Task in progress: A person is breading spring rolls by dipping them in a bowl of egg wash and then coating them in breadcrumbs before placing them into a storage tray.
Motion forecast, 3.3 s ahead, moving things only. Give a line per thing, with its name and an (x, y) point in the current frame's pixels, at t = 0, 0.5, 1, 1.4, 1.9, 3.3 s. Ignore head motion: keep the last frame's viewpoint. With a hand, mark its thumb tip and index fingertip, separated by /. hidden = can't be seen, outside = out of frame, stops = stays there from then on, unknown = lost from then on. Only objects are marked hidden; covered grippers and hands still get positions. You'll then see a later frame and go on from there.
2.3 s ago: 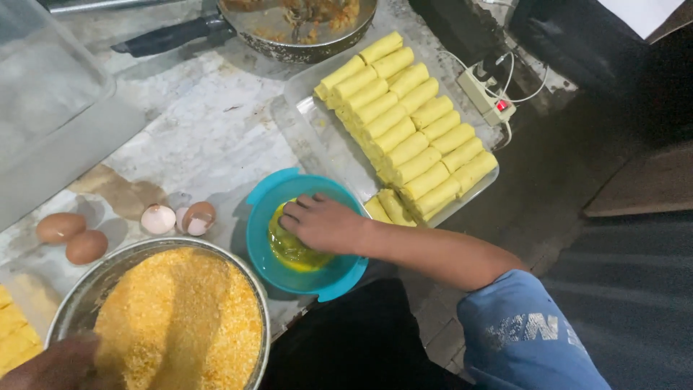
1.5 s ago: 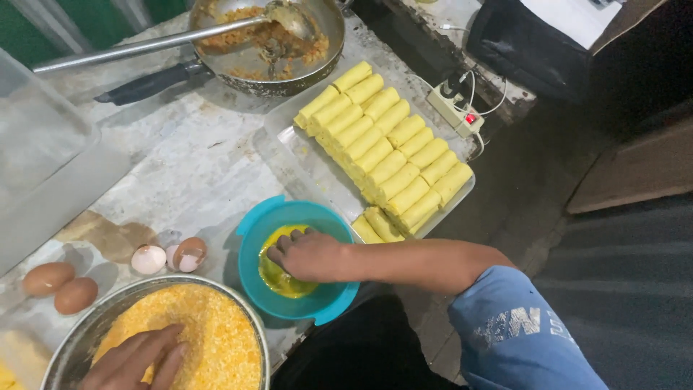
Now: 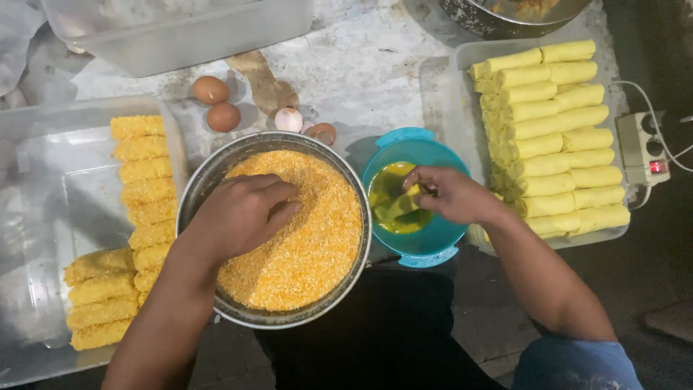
yellow spring roll: (403, 204) (404, 206) (413, 189) (433, 189) (284, 233) (293, 216)
left hand: (296, 205)/(299, 198) (276, 210)/(278, 198) (281, 205)/(287, 190) (274, 181)/(273, 168) (294, 169)/(300, 174) (318, 229)/(313, 203)
right hand: (416, 201)/(408, 192) (424, 198)/(414, 191) (456, 183)/(450, 177) (457, 197)/(443, 179) (377, 274)/(359, 272) (485, 220)/(482, 203)

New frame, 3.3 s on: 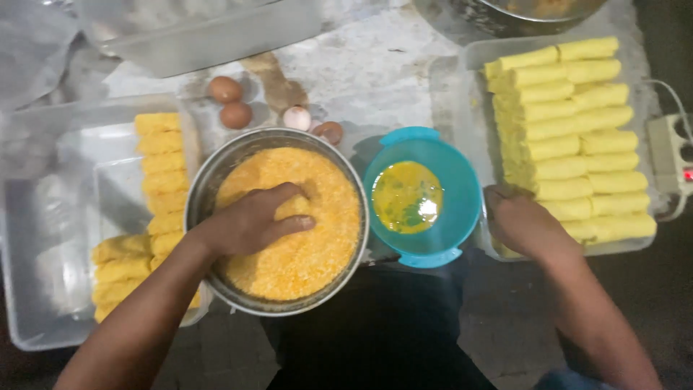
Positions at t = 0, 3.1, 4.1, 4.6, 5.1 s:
yellow spring roll: (291, 208) hidden (255, 203) (96, 234) (125, 233)
left hand: (314, 221)/(313, 197) (275, 207)/(277, 174) (258, 209)/(245, 183) (98, 238)/(112, 215) (126, 239)/(145, 214)
right hand: (493, 223)/(491, 205) (589, 196)/(575, 190) (409, 210)/(408, 180) (391, 223)/(395, 189) (420, 203)/(411, 176)

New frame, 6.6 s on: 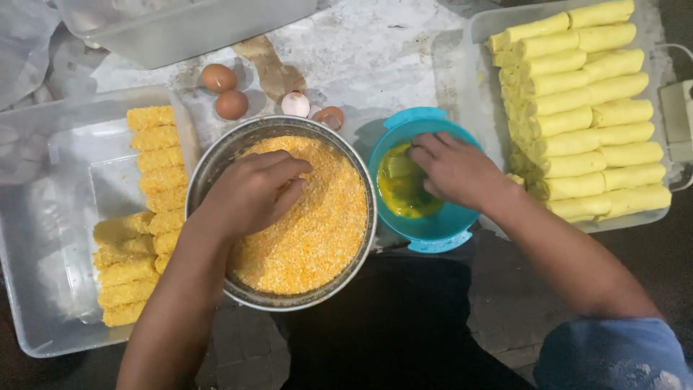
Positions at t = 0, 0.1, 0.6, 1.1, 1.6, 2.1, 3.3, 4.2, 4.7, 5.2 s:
yellow spring roll: (403, 167) (401, 168) (401, 176) (402, 193) hidden hidden (401, 205) (437, 181) (441, 176) (446, 171)
left hand: (302, 183)/(315, 170) (301, 183)/(315, 170) (300, 181)/(308, 176) (300, 180)/(305, 176) (298, 179)/(304, 177) (296, 179)/(303, 177) (298, 179)/(302, 175) (294, 184)/(298, 182) stops
right hand: (430, 183)/(416, 160) (432, 192)/(416, 168) (434, 184)/(419, 166) (426, 198)/(421, 171) (414, 209)/(411, 194) (424, 209)/(414, 183) (402, 221)/(432, 219) (416, 169)/(414, 186) (427, 203)/(438, 212) (426, 190)/(417, 181)

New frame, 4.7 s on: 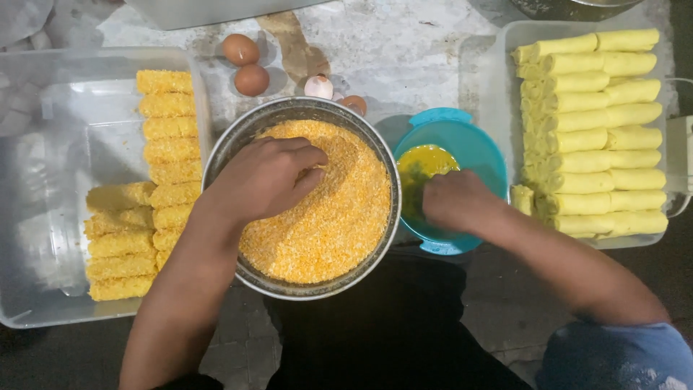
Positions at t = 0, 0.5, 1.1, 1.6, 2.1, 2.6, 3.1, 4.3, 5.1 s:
yellow spring roll: (455, 182) (460, 178) (421, 192) (464, 179) (471, 156) (328, 160) (296, 178) hidden (331, 187)
yellow spring roll: (522, 200) (522, 200) (522, 200) (522, 200) (522, 200) (522, 200) (522, 200) (522, 200) (560, 207)
left hand: (321, 174)/(322, 171) (323, 173)/(321, 173) (322, 174)/(325, 168) (319, 172)/(319, 167) (311, 160)/(309, 151) (305, 234)/(260, 212) (316, 255)/(260, 185) (328, 240)/(337, 144) (352, 209)/(335, 171)
right hand: (438, 207)/(448, 217) (447, 194)/(437, 184) (431, 208)/(418, 183) (496, 170)/(474, 160) (481, 179)/(469, 143) (338, 195)/(307, 158) (436, 209)/(432, 197) (429, 237)/(418, 213) (533, 207)/(526, 185)

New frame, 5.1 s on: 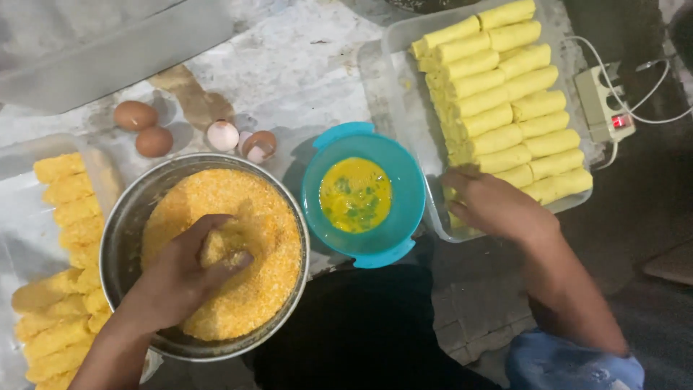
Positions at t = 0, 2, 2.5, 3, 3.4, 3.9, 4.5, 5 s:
yellow spring roll: (224, 245) (61, 264) (52, 271) (51, 264) (46, 271) stops
yellow spring roll: (457, 206) hidden (453, 186) (347, 195) (336, 216) (335, 188) (332, 194) (350, 219)
left hand: (250, 261)/(237, 223) (37, 292)/(53, 251) (49, 299)/(60, 245) (62, 294)/(49, 251) (157, 270)/(159, 245) (234, 221)/(232, 222) (218, 209)/(219, 211) (233, 197)/(210, 199)

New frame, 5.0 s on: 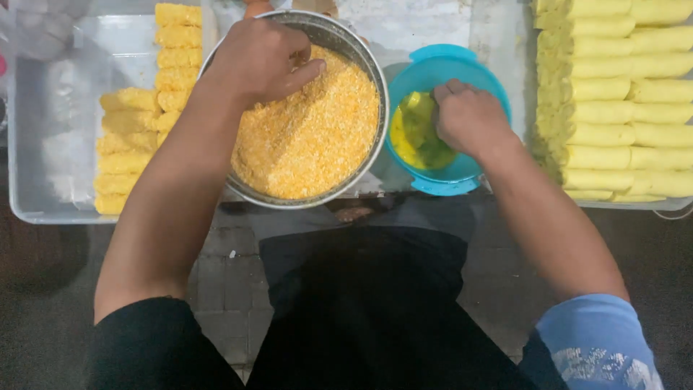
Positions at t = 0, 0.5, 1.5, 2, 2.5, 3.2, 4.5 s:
yellow spring roll: (424, 121) (422, 114) (416, 123) (415, 113) (413, 114) (412, 120) (439, 100)
left hand: (320, 63)/(297, 60) (323, 60)/(297, 57) (321, 59)/(293, 69) (319, 58)/(297, 63) (312, 57)/(295, 63) (310, 56)/(295, 60) (305, 54)/(294, 62)
right hand: (445, 110)/(443, 100) (428, 122)/(434, 98) (423, 127)/(427, 108) (446, 134)/(429, 105) (444, 138)/(428, 101) (443, 141)/(423, 105) (429, 116)/(421, 105)

